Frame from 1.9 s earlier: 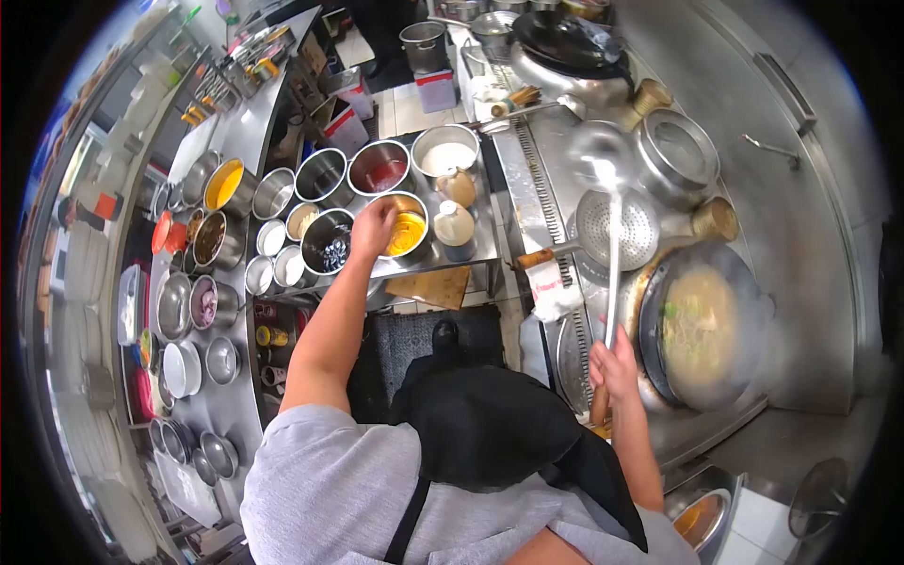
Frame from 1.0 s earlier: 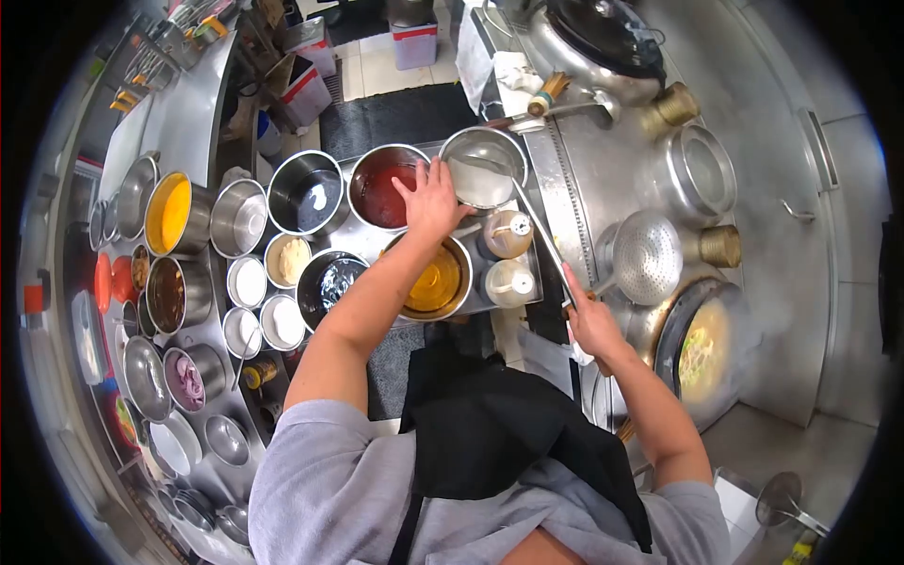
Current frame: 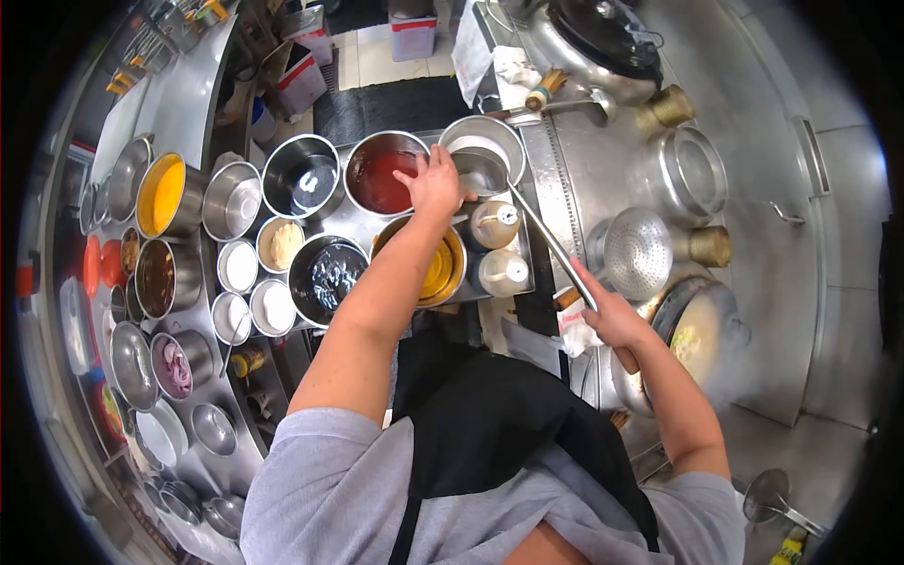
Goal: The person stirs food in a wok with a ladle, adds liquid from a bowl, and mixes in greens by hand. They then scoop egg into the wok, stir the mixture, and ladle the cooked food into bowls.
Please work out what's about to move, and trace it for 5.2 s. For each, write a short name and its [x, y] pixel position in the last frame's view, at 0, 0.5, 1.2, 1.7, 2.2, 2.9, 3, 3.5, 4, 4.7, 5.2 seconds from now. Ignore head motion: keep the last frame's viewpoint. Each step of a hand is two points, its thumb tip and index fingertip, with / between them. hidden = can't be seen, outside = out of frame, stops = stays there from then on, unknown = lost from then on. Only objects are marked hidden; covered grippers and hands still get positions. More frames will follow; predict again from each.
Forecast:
long steel ladle with wooden handle: [541, 230] [544, 214] [552, 212] [549, 220] [541, 219] [698, 368] [703, 396] [694, 426] [688, 428] [684, 430] [688, 412]
left hand: [469, 197]/[438, 147] [474, 192]/[439, 146] [473, 191]/[439, 147] [472, 193]/[440, 147] [456, 214]/[431, 173] [550, 330]/[561, 303] [565, 356]/[576, 337] [497, 367]/[510, 365] [509, 367]/[521, 363] [547, 393]/[558, 389] [534, 379]/[545, 372]
right hand: [588, 315]/[580, 259] [580, 293]/[572, 240] [606, 292]/[587, 233] [598, 284]/[583, 244] [564, 320]/[563, 269] [668, 429]/[678, 394] [680, 446]/[689, 415] [675, 444]/[683, 432] [671, 438]/[678, 432] [661, 445]/[672, 435] [662, 434]/[674, 419]

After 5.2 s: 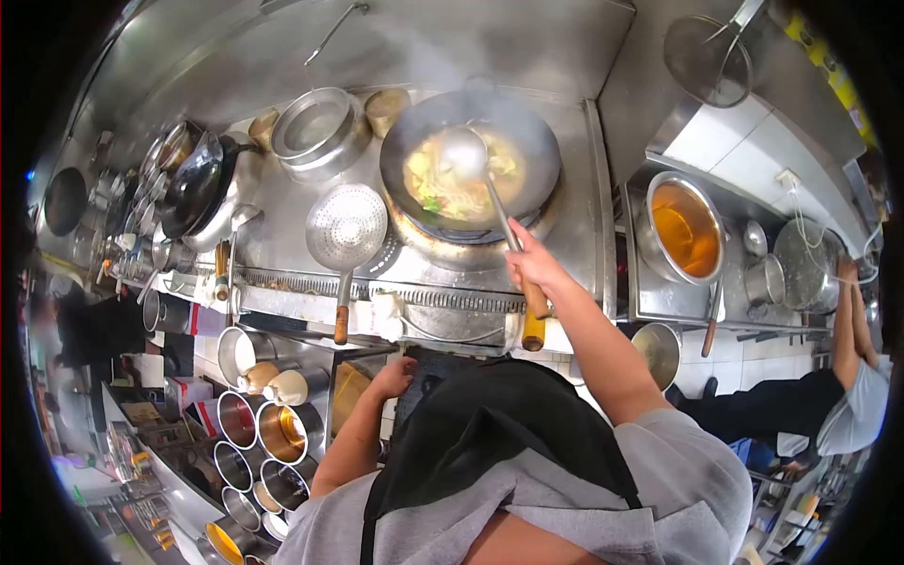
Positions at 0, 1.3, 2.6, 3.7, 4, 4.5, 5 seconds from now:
long steel ladle with wooden handle: [497, 209] [474, 226] [512, 196] [473, 210] [507, 230] [481, 193] [466, 228]
white cloth: [387, 314] hidden [454, 238] [424, 297] [410, 296] [404, 306] [367, 333]
left hand: [407, 380]/[414, 362] [467, 246]/[468, 236] [452, 216]/[461, 224] [414, 280]/[433, 283] [402, 280]/[420, 284] [399, 289]/[413, 293] [357, 318]/[372, 317]
right hand: [505, 260]/[511, 227] [477, 279]/[490, 244] [513, 263]/[523, 222] [536, 285]/[514, 245] [567, 339]/[548, 283] [520, 273]/[503, 224] [457, 266]/[479, 239]

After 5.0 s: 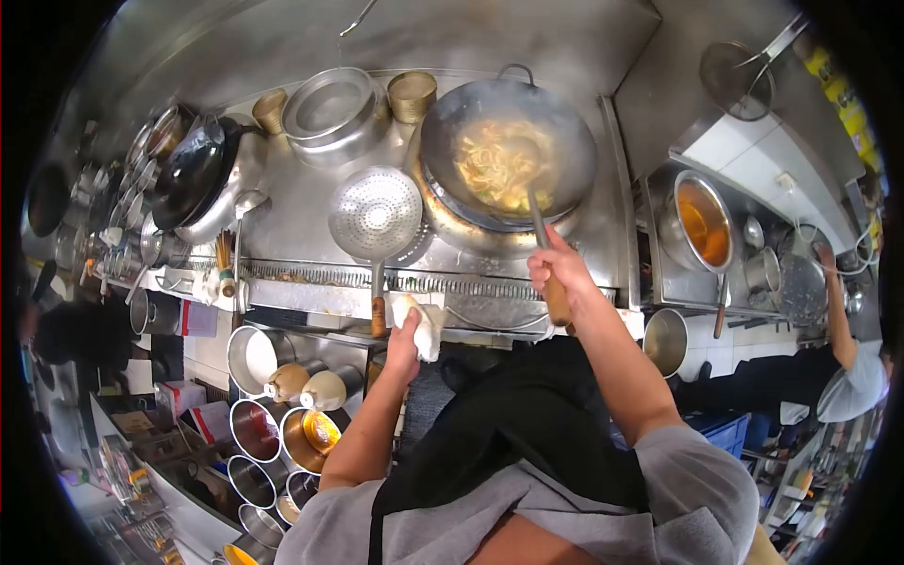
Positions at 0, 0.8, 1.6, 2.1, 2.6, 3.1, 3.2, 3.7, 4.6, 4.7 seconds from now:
long steel ladle with wooden handle: [537, 215] [591, 170] [334, 112] [304, 163] [331, 188] [289, 306] [285, 336] [278, 360] stops
white cloth: [421, 325] [447, 362] [348, 454] [333, 416] [256, 423] [279, 396] [277, 395] [275, 390] [276, 443] [270, 441]
left hand: [411, 309]/[422, 308] [440, 353]/[449, 359] [345, 453]/[347, 442] [336, 419]/[336, 404] [246, 417]/[250, 411] [266, 391]/[275, 394] [265, 388]/[275, 390] [265, 384]/[274, 388] [267, 437]/[271, 431] [261, 436]/[265, 430]
right hand: [534, 252]/[544, 227] [611, 235]/[610, 199] [334, 161]/[340, 135] [331, 173]/[327, 164] [393, 216]/[360, 189] [355, 325]/[335, 296] [349, 344]/[323, 321] [342, 349]/[299, 344] [333, 379]/[308, 350] [332, 379]/[306, 350]

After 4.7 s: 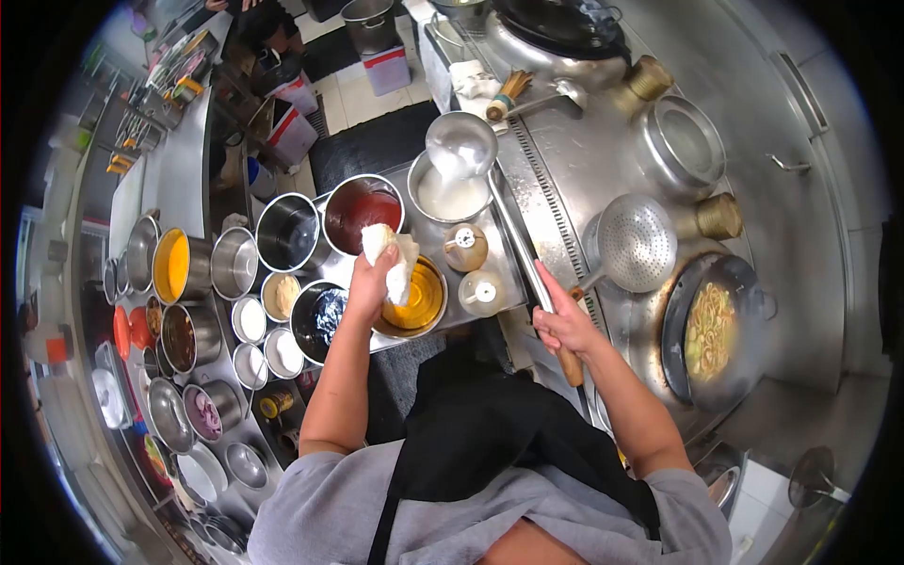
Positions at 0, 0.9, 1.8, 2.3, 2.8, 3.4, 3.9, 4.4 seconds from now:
long steel ladle with wooden handle: [510, 230] [719, 414] [707, 412] [708, 393] [712, 389] [720, 395] [734, 417] [723, 400]
white cloth: [393, 260] [622, 373] [606, 367] [571, 359] [583, 369] [536, 377] [478, 372] [482, 377]
left hand: [393, 247]/[400, 246] [631, 371]/[624, 356] [613, 372]/[609, 364] [579, 365]/[579, 358] [592, 377]/[584, 369] [539, 390]/[531, 382] [492, 379]/[480, 372] [500, 379]/[490, 378]
right hand: [537, 320]/[539, 267] [696, 460]/[705, 432] [674, 447]/[696, 428] [677, 429]/[698, 413] [688, 426]/[702, 410] [691, 419]/[707, 404] [704, 442]/[725, 427] [693, 461]/[713, 425]

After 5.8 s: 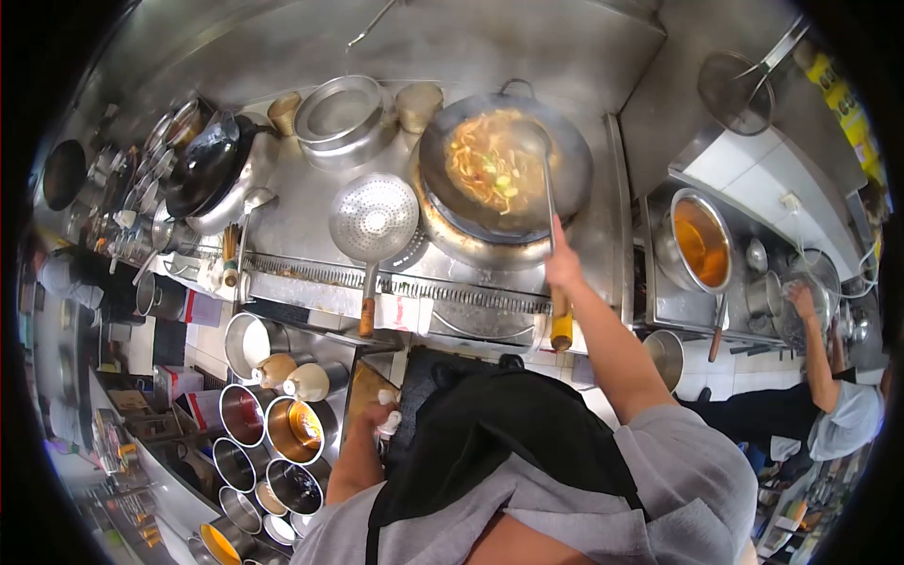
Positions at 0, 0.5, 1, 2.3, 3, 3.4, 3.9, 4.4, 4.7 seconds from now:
long steel ladle with wooden handle: [548, 191] [551, 199] [544, 197] [508, 188] [536, 216] [556, 190] [594, 185] [611, 205] [606, 183]
white cloth: [388, 414] [394, 424] [394, 415] [391, 407] [392, 399] [403, 405] [399, 327] [408, 304] [422, 299]
left hand: [396, 406]/[391, 414] [402, 416]/[400, 422] [400, 406]/[400, 412] [405, 403]/[395, 407] [406, 389]/[395, 398] [415, 388]/[403, 394] [407, 331]/[400, 316] [408, 309]/[385, 291] [421, 301]/[407, 277]
right hand: [548, 257]/[561, 216] [545, 256]/[556, 219] [540, 250]/[556, 214] [564, 258]/[539, 218] [548, 258]/[552, 227] [584, 256]/[579, 218] [608, 249]/[610, 212] [647, 282]/[641, 243] [635, 255]/[629, 214]

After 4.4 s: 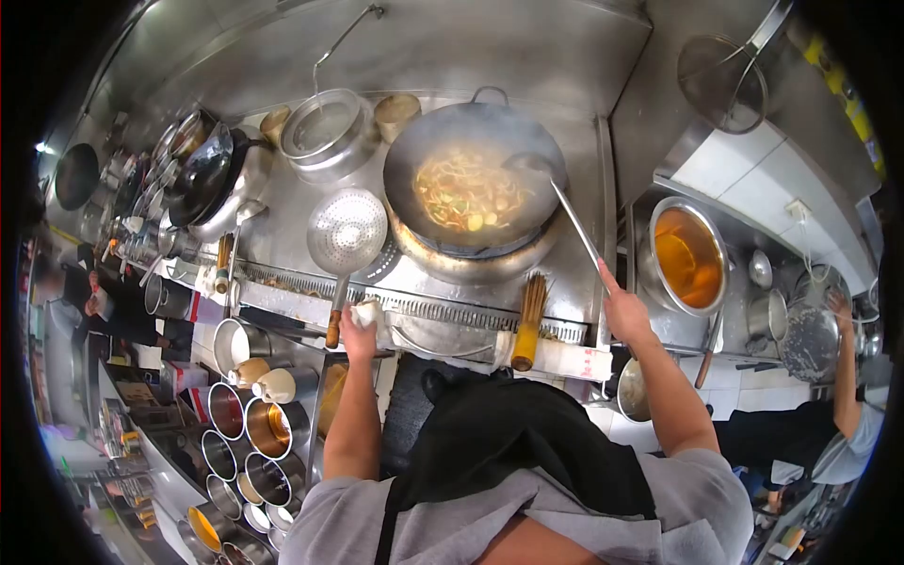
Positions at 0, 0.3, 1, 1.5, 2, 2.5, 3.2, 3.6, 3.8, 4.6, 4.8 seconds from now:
long steel ladle with wooden handle: [572, 219] [542, 198] [495, 236] [587, 514] outside outside outside [197, 532] [197, 532] [191, 540] [193, 538]
white cloth: [370, 318] [370, 316] [370, 302] [499, 356] [492, 544] [501, 554] [485, 552] outside outside outside outside
left hand: [370, 323]/[349, 304] [370, 318]/[356, 295] [377, 315]/[363, 290] [507, 359]/[510, 359] [486, 549]/[489, 545] [491, 556]/[492, 554] [476, 551]/[479, 548] outside outside outside outside
right hand: [612, 305]/[605, 261] [572, 281]/[573, 233] [481, 306]/[506, 267] [465, 557]/[498, 542] outside outside outside [211, 525]/[199, 518] [207, 520]/[195, 517] [194, 531]/[191, 526] [196, 530]/[193, 525]

